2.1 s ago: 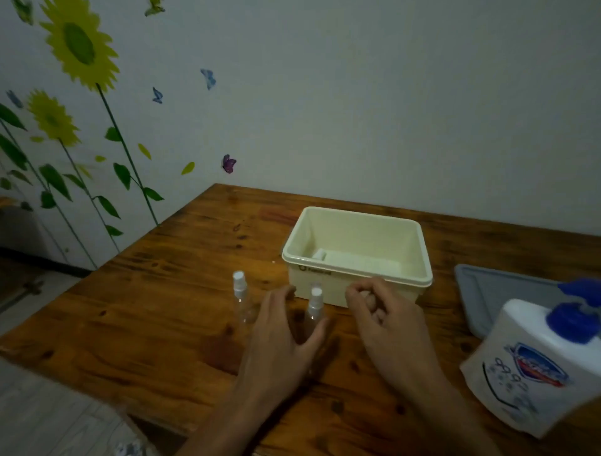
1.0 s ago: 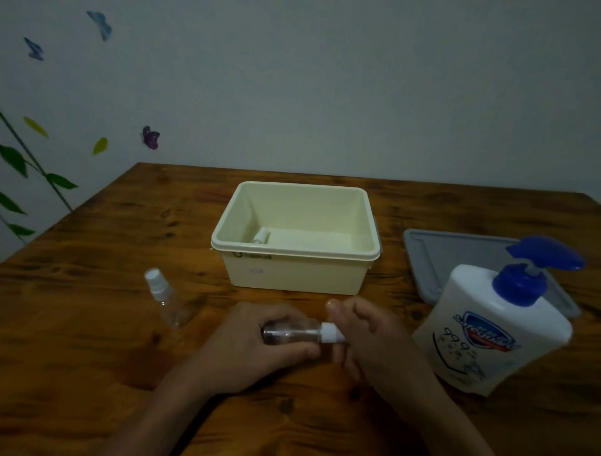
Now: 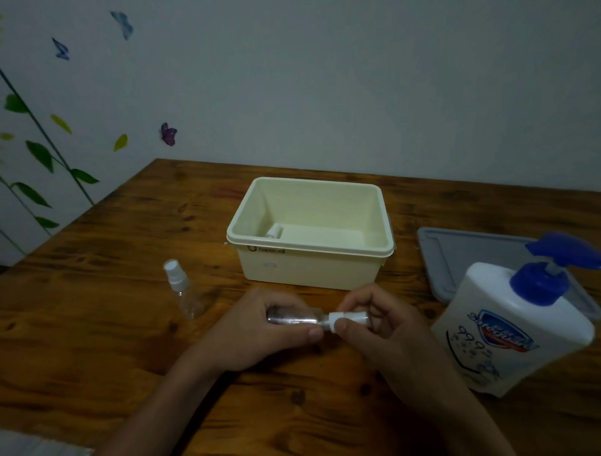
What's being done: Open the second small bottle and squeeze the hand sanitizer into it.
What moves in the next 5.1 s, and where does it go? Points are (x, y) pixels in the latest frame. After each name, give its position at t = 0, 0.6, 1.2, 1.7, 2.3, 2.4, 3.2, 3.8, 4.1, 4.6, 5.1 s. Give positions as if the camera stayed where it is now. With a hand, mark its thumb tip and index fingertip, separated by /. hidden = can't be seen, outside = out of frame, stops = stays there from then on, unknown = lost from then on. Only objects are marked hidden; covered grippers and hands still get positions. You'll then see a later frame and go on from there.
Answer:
small clear plastic bottle: (295, 316) (277, 295) (275, 287) (303, 300) (479, 261) (479, 258) (473, 269) (477, 265) (473, 271) stops
white spray cap with dip tube: (348, 322) (378, 316) (340, 341) (358, 357) (358, 357) (358, 357) (358, 357) (358, 357) (358, 357) hidden hidden
left hand: (322, 329)/(321, 329) (297, 299)/(304, 300) (292, 290)/(305, 292) (330, 306)/(332, 294) (532, 287)/(515, 250) (532, 277)/(516, 244) (524, 288)/(516, 257) (534, 286)/(524, 255) (526, 289)/(518, 259) (531, 291)/(524, 259) (535, 289)/(524, 256)
right hand: (336, 321)/(340, 319) (361, 311)/(351, 306) (316, 338)/(308, 316) (333, 332)/(330, 303) outside/(537, 224) outside/(543, 229) (561, 244)/(515, 254) (583, 237)/(518, 241) (571, 246)/(516, 246) (568, 241)/(518, 247) (568, 243)/(523, 252)

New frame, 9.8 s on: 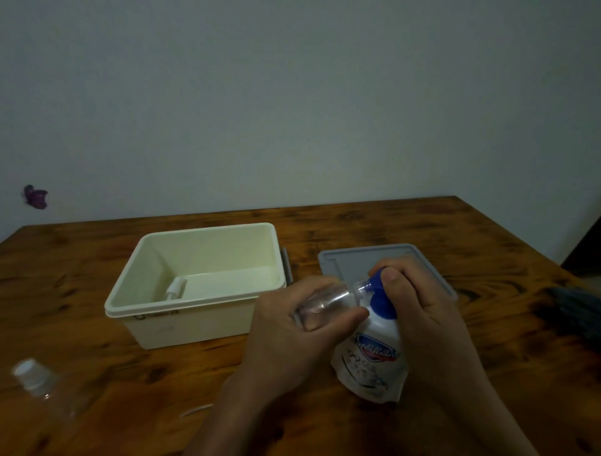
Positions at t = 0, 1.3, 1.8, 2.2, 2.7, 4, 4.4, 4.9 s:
left hand: (366, 312)/(362, 285) (368, 310)/(365, 282) (368, 312)/(365, 281) (372, 313)/(369, 273) (367, 313)/(363, 287) (380, 324)/(370, 274) (371, 318)/(364, 285) (375, 322)/(376, 277)

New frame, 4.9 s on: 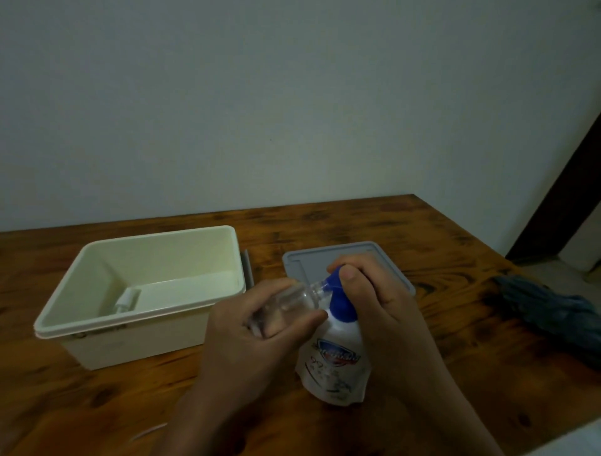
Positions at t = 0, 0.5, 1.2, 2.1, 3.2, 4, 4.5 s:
small clear plastic bottle: (285, 308) (285, 309) (285, 309) (283, 310) (289, 311) (292, 310) (296, 316)
left hand: (327, 323)/(326, 278) (327, 320)/(325, 278) (327, 325)/(317, 271) (323, 321)/(321, 279) (321, 319)/(321, 284) (326, 310)/(322, 292) (330, 315)/(326, 299)
right hand: (342, 269)/(323, 281) (350, 270)/(324, 280) (346, 273)/(325, 280) (345, 271)/(322, 277) (345, 274)/(324, 277) (353, 267)/(326, 272) (356, 264)/(327, 259)

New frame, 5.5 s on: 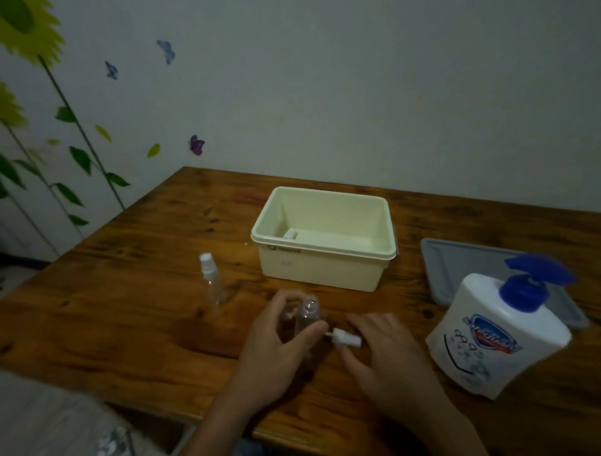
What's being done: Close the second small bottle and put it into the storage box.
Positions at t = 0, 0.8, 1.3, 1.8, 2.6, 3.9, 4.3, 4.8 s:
small clear plastic bottle: (307, 320) (319, 338) (315, 342) (318, 347) (318, 348) (324, 350) (324, 349) (326, 341)
white spray cap with dip tube: (346, 338) (406, 308) (352, 334) (358, 344) (362, 346) (361, 351) (360, 349) (361, 335)
left hand: (330, 322)/(319, 304) (337, 348)/(337, 319) (339, 355)/(341, 322) (341, 357)/(345, 326) (343, 357)/(347, 328) (340, 360)/(345, 327) (344, 358)/(352, 325) (341, 350)/(342, 314)
right hand: (336, 340)/(335, 311) (392, 329)/(397, 304) (345, 351)/(339, 331) (351, 351)/(357, 351) (339, 352)/(351, 356) (342, 339)/(359, 376) (341, 350)/(342, 349) (345, 319)/(340, 343)

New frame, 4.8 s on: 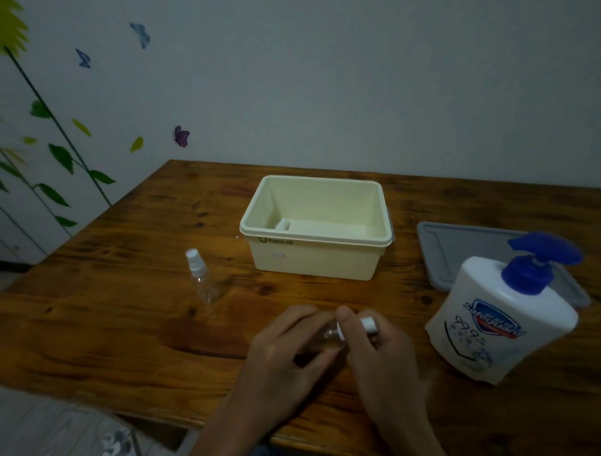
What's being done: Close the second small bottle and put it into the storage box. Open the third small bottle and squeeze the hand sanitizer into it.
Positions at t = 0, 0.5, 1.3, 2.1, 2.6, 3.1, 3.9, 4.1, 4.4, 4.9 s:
small clear plastic bottle: (321, 337) (305, 203) hidden (289, 227) stops
white spray cap with dip tube: (358, 328) (335, 166) hidden hidden (295, 221) stops
small clear spray bottle with white cap: (202, 276) (202, 276) (202, 276) (206, 277) (208, 277) (330, 294) (322, 295) (321, 293) (323, 298) (320, 293)
left hand: (338, 345)/(338, 307) (333, 199)/(327, 176) (264, 186)/(268, 174) (213, 190)/(211, 176) (224, 276)/(221, 273) (340, 302)/(326, 280) (336, 309)/(327, 297) (333, 307)/(327, 293) (336, 311)/(329, 298) (330, 294)/(327, 301)
right hand: (341, 313)/(337, 338) (313, 176)/(318, 177) (283, 226)/(294, 228) (284, 185)/(287, 206) (310, 291)/(320, 313) (329, 279)/(342, 306) (337, 292)/(336, 294) (333, 297)/(330, 280) (337, 290)/(334, 297) (326, 303)/(329, 292)

